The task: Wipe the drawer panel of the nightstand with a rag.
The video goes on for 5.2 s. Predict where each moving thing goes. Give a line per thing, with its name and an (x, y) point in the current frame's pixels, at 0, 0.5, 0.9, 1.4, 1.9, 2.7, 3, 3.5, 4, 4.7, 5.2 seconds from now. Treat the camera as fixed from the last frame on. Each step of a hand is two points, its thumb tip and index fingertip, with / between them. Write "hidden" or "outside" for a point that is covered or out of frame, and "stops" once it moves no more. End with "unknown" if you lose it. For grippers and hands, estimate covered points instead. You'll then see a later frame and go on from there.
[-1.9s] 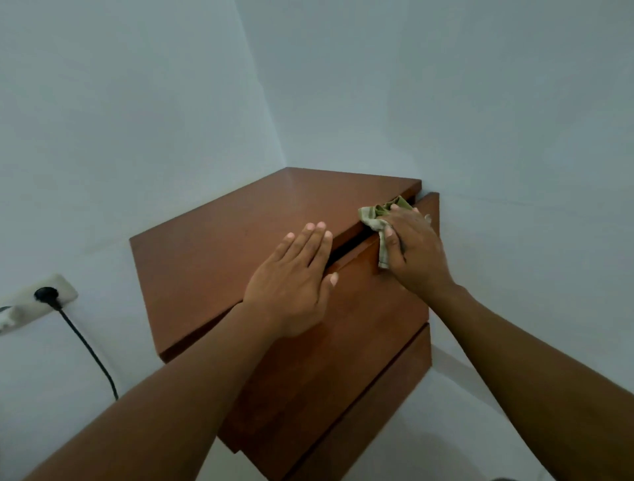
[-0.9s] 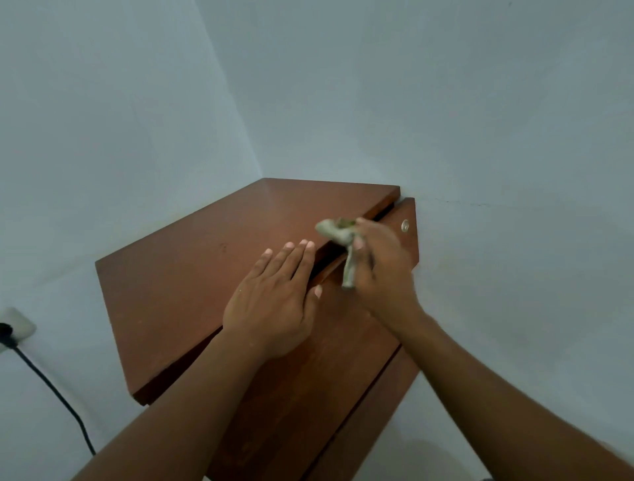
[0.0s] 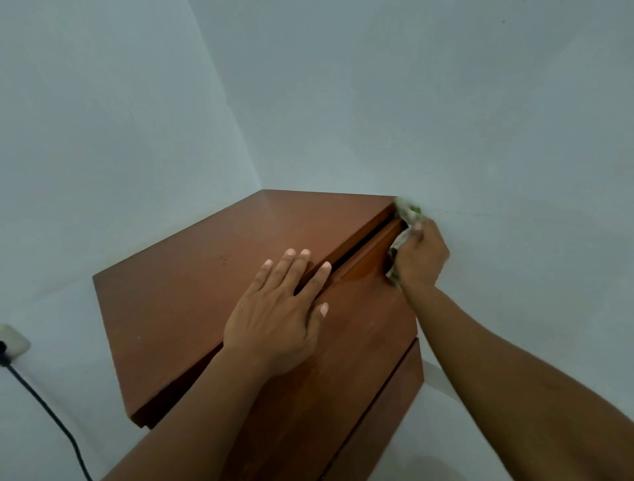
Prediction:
green plaid rag: (403, 228) (386, 291) (268, 343) (376, 250) (276, 355) (309, 280) (376, 242) (308, 359) (390, 261) (325, 295) (328, 299)
wooden drawer with lock: (332, 317) (322, 326) (309, 327) stops
left hand: (327, 297)/(326, 253) (319, 299)/(310, 245) (236, 346)/(233, 293) (243, 345)/(256, 294) (216, 352)/(226, 301) (250, 355)/(269, 301) (289, 334)/(311, 289) (298, 352)/(314, 296) (300, 358)/(315, 298) (257, 405)/(272, 349) outside/(253, 466)
right hand: (422, 227)/(412, 224) (410, 282)/(390, 282) (277, 360)/(284, 327) (366, 265)/(385, 249) (282, 372)/(291, 336) (295, 309)/(317, 276) (365, 259)/(383, 244) (311, 375)/(317, 345) (385, 272)/(401, 262) (314, 317)/(333, 286) (311, 320)/(336, 290)

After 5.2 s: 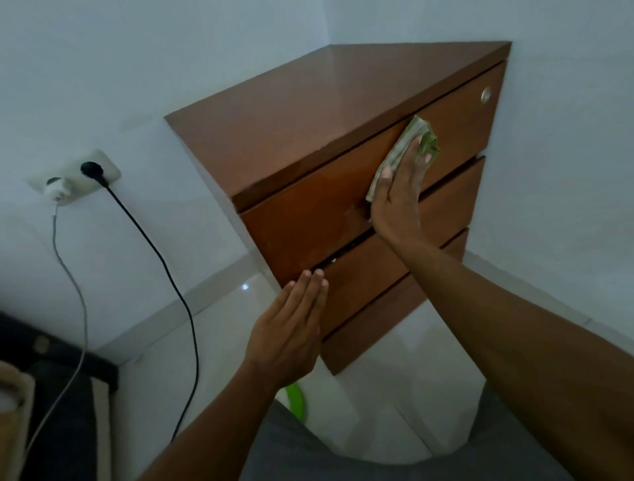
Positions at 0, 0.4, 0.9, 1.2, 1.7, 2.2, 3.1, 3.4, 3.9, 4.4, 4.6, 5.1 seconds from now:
green plaid rag: (407, 149) (359, 154) (359, 155) (358, 154) (363, 152) (315, 303) (481, 181) (521, 172) (398, 264) (471, 228) (461, 259) (351, 280)
plain wooden drawer holding papers: (381, 263) (381, 263) (381, 263) (397, 246) (409, 273) (415, 273) (415, 273) (415, 273) (415, 273) (415, 273) (399, 281) (392, 260)
left hand: (319, 324)/(318, 280) (334, 320)/(312, 281) (346, 310)/(308, 263) (345, 303)/(310, 259) (362, 306)/(323, 262) (319, 296)/(291, 252) (404, 245)/(396, 204) (409, 244)/(398, 206) (385, 259)/(387, 215) (393, 268)/(393, 219) (401, 269)/(406, 223) (383, 249)/(391, 201)
right hand: (387, 167)/(417, 141) (335, 184)/(362, 149) (335, 186)/(365, 150) (335, 185)/(364, 149) (375, 174)/(369, 152) (322, 323)/(314, 295) (499, 173)/(493, 174) (549, 178)/(528, 181) (385, 290)/(400, 263) (463, 235)/(481, 222) (475, 255)/(472, 246) (331, 295)/(350, 272)

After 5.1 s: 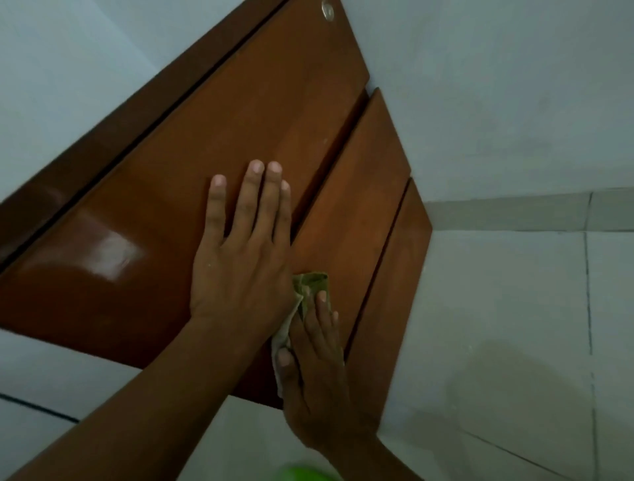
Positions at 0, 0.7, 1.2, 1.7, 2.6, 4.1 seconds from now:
green plaid rag: (300, 305) (384, 127) (392, 188) (400, 181) (355, 265) (356, 289)
plain wooden drawer holding papers: (332, 248) (322, 268) stops
left hand: (298, 235)/(277, 169) (333, 201)/(328, 139) (326, 193)/(320, 135) (331, 207)/(350, 152) (334, 386)/(319, 334) (378, 401)/(347, 364)
right hand: (285, 343)/(293, 296) (380, 140)/(387, 124) (405, 177)/(405, 168) (401, 188)/(402, 178) (350, 283)/(360, 249) (366, 298)/(355, 270)

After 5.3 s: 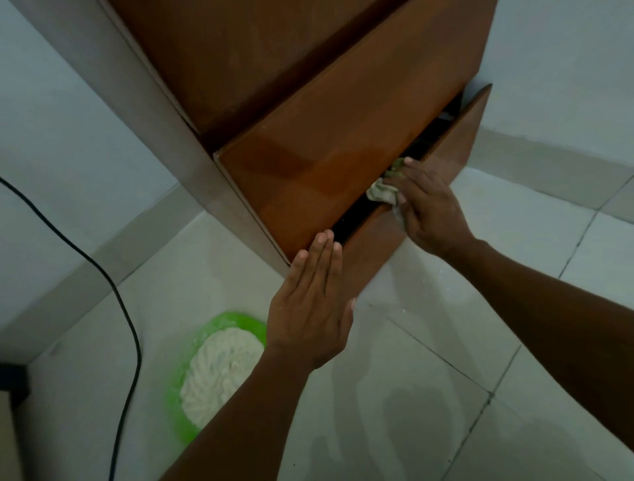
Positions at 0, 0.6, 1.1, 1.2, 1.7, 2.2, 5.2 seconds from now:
green plaid rag: (389, 186) (422, 146) (465, 97) (482, 91) (416, 214) (358, 211) (454, 150)
plain wooden drawer: (391, 226) (391, 226) (391, 226) (391, 226) (404, 196) (436, 120) (436, 120)
left hand: (349, 294)/(330, 241) (393, 239)/(385, 185) (409, 226)/(402, 175) (406, 224)/(400, 175) (391, 210)/(409, 157) (417, 142)/(445, 89) (425, 163)/(443, 119)
right hand: (400, 192)/(388, 179) (434, 155)/(422, 142) (481, 100)/(470, 95) (496, 99)/(486, 94) (436, 212)/(421, 206) (344, 233)/(364, 204) (446, 157)/(454, 151)

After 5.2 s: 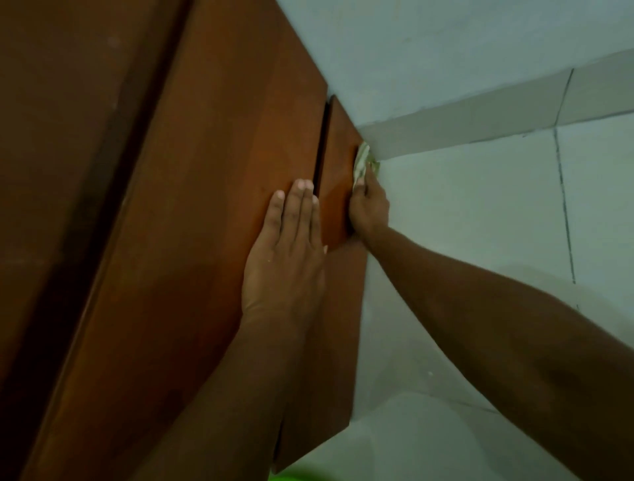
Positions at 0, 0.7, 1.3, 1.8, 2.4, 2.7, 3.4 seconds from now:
green plaid rag: (365, 164) (395, 117) outside hidden hidden hidden hidden
left hand: (334, 240)/(318, 183) (342, 242)/(328, 198) (259, 176)/(235, 127) unknown
right hand: (361, 178)/(365, 162) (387, 74)/(369, 106) outside unknown

